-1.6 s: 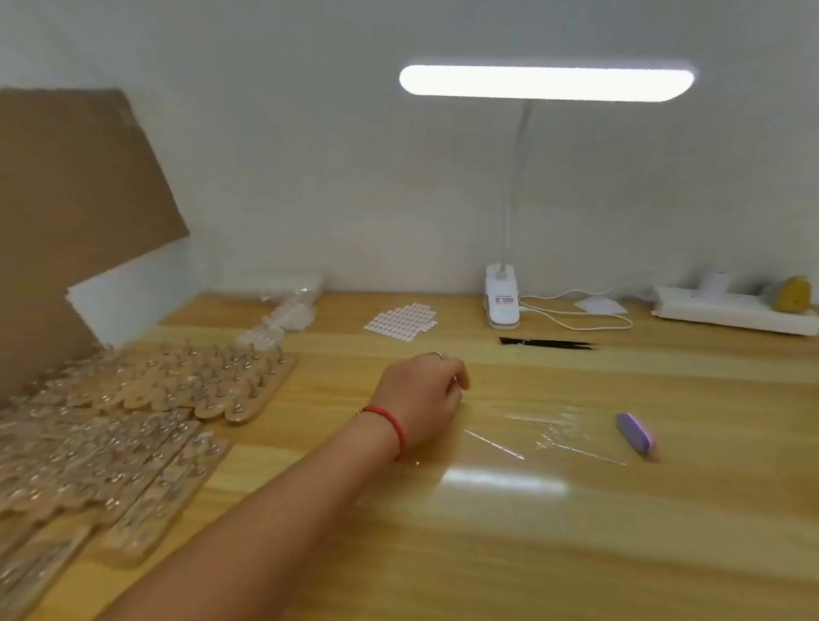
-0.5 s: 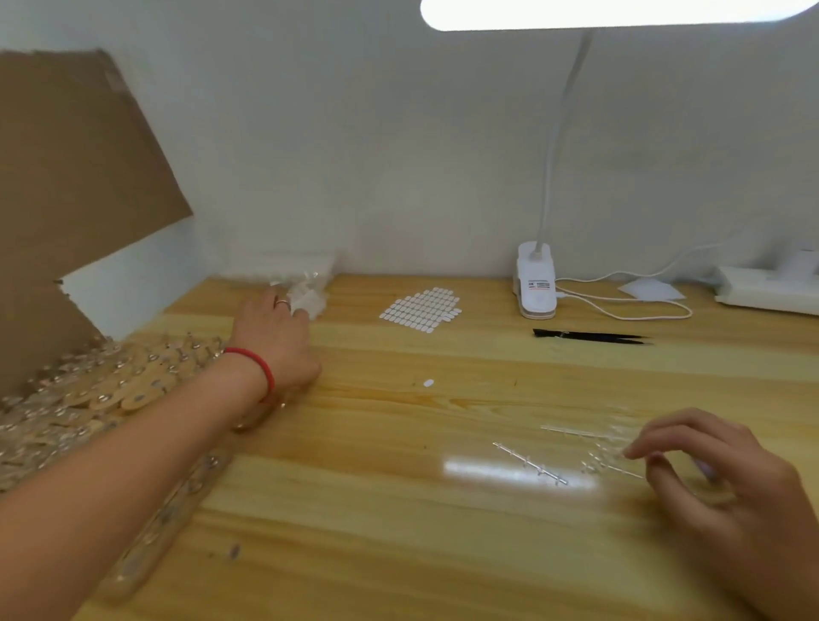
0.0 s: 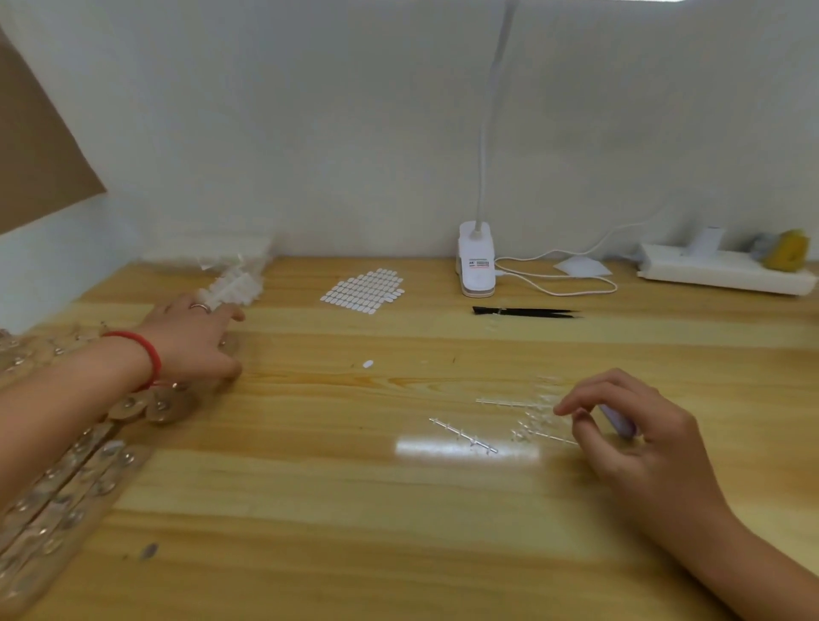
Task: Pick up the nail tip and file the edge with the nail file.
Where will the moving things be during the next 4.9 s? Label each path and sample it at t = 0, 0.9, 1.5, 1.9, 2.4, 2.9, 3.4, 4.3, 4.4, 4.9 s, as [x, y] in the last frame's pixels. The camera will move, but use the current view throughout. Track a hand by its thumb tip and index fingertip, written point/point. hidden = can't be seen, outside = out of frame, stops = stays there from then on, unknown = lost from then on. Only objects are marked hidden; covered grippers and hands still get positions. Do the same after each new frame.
purple and pink nail buffer: [618, 419] [618, 419] [618, 419] [624, 403] [631, 406] [627, 384] [632, 403] stops
wooden five-peg nail stand: [177, 394] [466, 511] [547, 539] [547, 539] [547, 539] [547, 539] [547, 539] [547, 539] [549, 540] [548, 546]
clear plastic nail tip strip: [509, 403] [509, 403] [509, 403] [518, 405] [488, 370] [483, 404] [488, 413] [478, 420] [478, 420] hidden
clear plastic nail tip strip: hidden hidden [558, 393] [558, 393] [558, 393] [558, 393] [577, 382] [610, 364] [589, 375] [551, 413]
left hand: [237, 366]/[244, 312] [473, 535]/[521, 451] [432, 426]/[453, 410] [507, 404]/[508, 393] [472, 379]/[470, 376] [473, 391]/[477, 388] [461, 395]/[471, 393] [485, 565]/[505, 473] [496, 567]/[507, 467] [543, 450]/[533, 450]
right hand: [574, 420]/[558, 422] [587, 407]/[572, 407] [642, 375]/[638, 375] [613, 409]/[590, 370] [571, 416]/[572, 410] [572, 420]/[577, 423] [540, 391]/[477, 357] [606, 392]/[585, 363] [584, 406]/[565, 380] [554, 438]/[537, 407]

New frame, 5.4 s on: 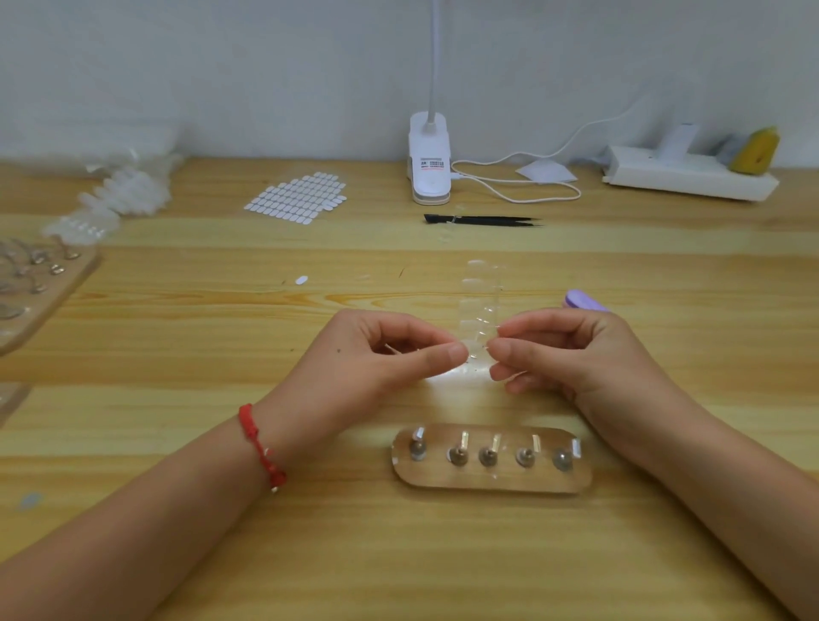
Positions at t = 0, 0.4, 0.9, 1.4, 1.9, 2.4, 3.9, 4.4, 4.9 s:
purple and pink nail buffer: [585, 302] [585, 302] [585, 302] [585, 302] [524, 302] [481, 311] [484, 317] [480, 321] [477, 323]
clear plastic nail tip strip: [484, 311] [492, 309] [480, 317] [449, 343] stops
single clear nail tip: hidden hidden [479, 362] [445, 314] [466, 285] [462, 288] [466, 303] stops
left hand: [477, 355]/[470, 352] [484, 357]/[483, 354] [491, 364]/[477, 361] [441, 330]/[441, 335] [467, 292]/[467, 299] [458, 287]/[464, 303] [464, 302]/[468, 324] [471, 306]/[473, 296] [466, 314]/[466, 310]
right hand: [500, 359]/[490, 337] [507, 359]/[518, 348] [500, 354]/[516, 345] [567, 301]/[563, 269] [497, 304]/[492, 274] [498, 305]/[472, 269] [496, 308]/[469, 290] stops

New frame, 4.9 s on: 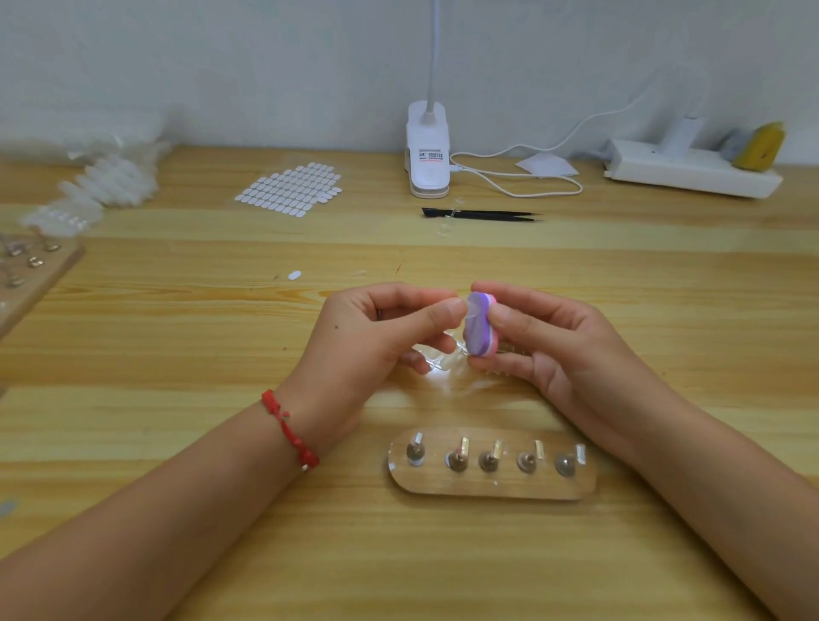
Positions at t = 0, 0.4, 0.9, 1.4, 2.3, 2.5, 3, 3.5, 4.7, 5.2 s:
wooden five-peg nail stand: [491, 464] [491, 464] [491, 464] [491, 464] [491, 464] [491, 464] [491, 464] [491, 464] [491, 465] [525, 490]
single clear nail tip: [470, 306] [472, 316] [470, 313] [474, 316] [464, 301] [460, 298] [464, 305] [465, 306] [451, 297] [460, 294]
left hand: [468, 314]/[467, 310] [465, 319]/[468, 310] [465, 322]/[473, 314] [472, 326]/[478, 322] [457, 307]/[462, 302] [455, 307]/[459, 303] [461, 310]/[464, 312] [458, 307]/[462, 301] [446, 290]/[446, 290] [450, 294]/[451, 292]
right hand: [495, 313]/[466, 293] [502, 309]/[470, 291] [498, 315]/[462, 299] [498, 313]/[463, 299] [493, 318]/[469, 298] [500, 310]/[476, 292] [496, 318]/[469, 299] [493, 318]/[469, 296] [532, 543]/[510, 470] unknown

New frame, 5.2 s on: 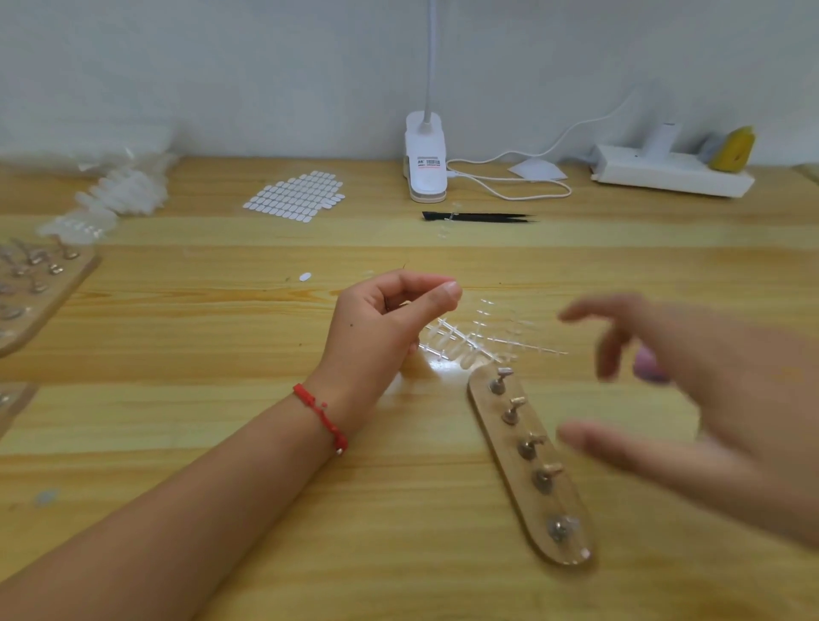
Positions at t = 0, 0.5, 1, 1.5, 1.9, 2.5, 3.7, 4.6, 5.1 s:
purple and pink nail buffer: hidden [641, 439] [608, 312] [486, 310] [492, 301] [486, 314] [478, 314] [481, 311] [476, 316]
wooden five-peg nail stand: [530, 464] [541, 469] [513, 463] stops
single clear nail tip: [465, 288] [463, 289] [472, 288] [476, 294] [484, 308] [471, 295] [469, 295] stops
left hand: [456, 288]/[456, 286] [453, 287]/[456, 285] [468, 289]/[469, 285] [471, 290]/[474, 282] [478, 303]/[481, 297] [465, 284]/[467, 281] [459, 292]/[465, 287] [460, 283]/[461, 280] [457, 289]/[464, 286]

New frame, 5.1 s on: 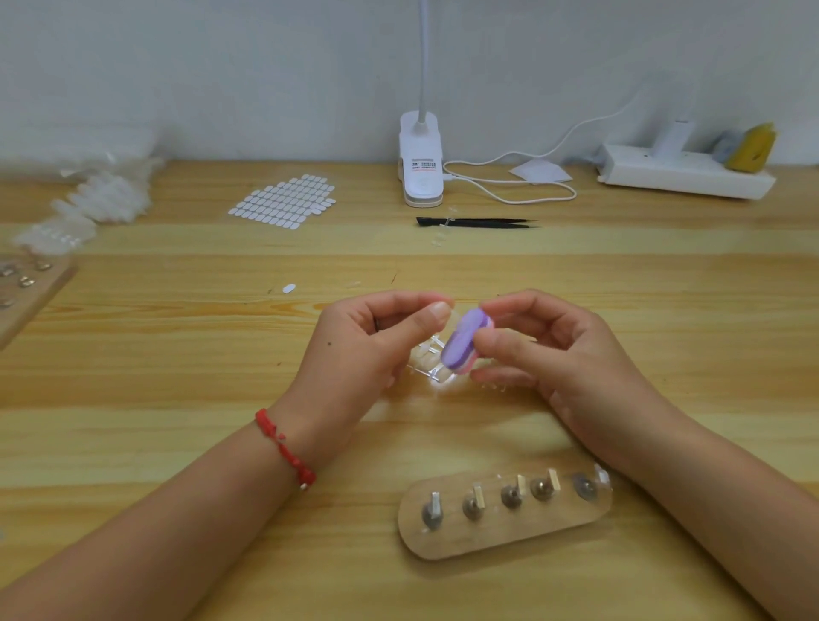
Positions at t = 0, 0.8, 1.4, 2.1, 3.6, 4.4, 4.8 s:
purple and pink nail buffer: [466, 339] [474, 345] [533, 334] [535, 393] [540, 369] [528, 364] [559, 326]
clear plastic nail tip strip: [436, 355] [436, 355] [436, 355] [436, 355] [436, 355] [457, 357] [487, 303]
single clear nail tip: [454, 312] [460, 319] [463, 304] [467, 364] [438, 505] [425, 495] [425, 495]
left hand: [446, 307]/[454, 303] [451, 311]/[463, 311] [448, 299]/[460, 300] [469, 397]/[466, 362] [448, 533]/[453, 491] [422, 496]/[417, 359] [477, 345]/[449, 319]
right hand: [495, 335]/[484, 307] [490, 334]/[463, 306] [486, 321]/[480, 316] [470, 365]/[449, 379] [485, 356]/[466, 349] [456, 378]/[482, 365] [475, 324]/[495, 339]

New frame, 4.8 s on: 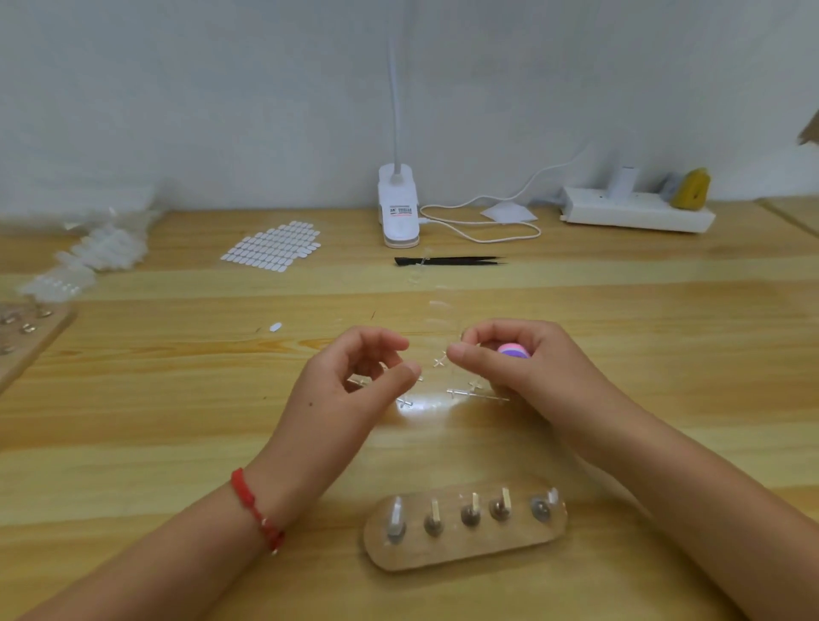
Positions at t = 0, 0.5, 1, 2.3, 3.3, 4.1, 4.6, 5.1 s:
purple and pink nail buffer: [513, 353] [507, 371] [507, 368] [475, 388] [442, 390] [429, 397] [430, 399] [432, 386]
clear plastic nail tip strip: [448, 335] [438, 349] [433, 350] [395, 347] stops
left hand: [441, 373]/[417, 351] [440, 386]/[425, 392] [428, 390]/[437, 394] [431, 386]/[426, 399] [428, 382]/[418, 400] [418, 372]/[415, 396] [430, 382]/[418, 402] [425, 380]/[417, 396]
right hand: [440, 354]/[459, 367] [444, 376]/[447, 390] [446, 369]/[459, 395] [461, 373]/[423, 374] [440, 376]/[411, 352] [435, 384]/[413, 360] [438, 390]/[415, 370] [425, 388]/[424, 362]

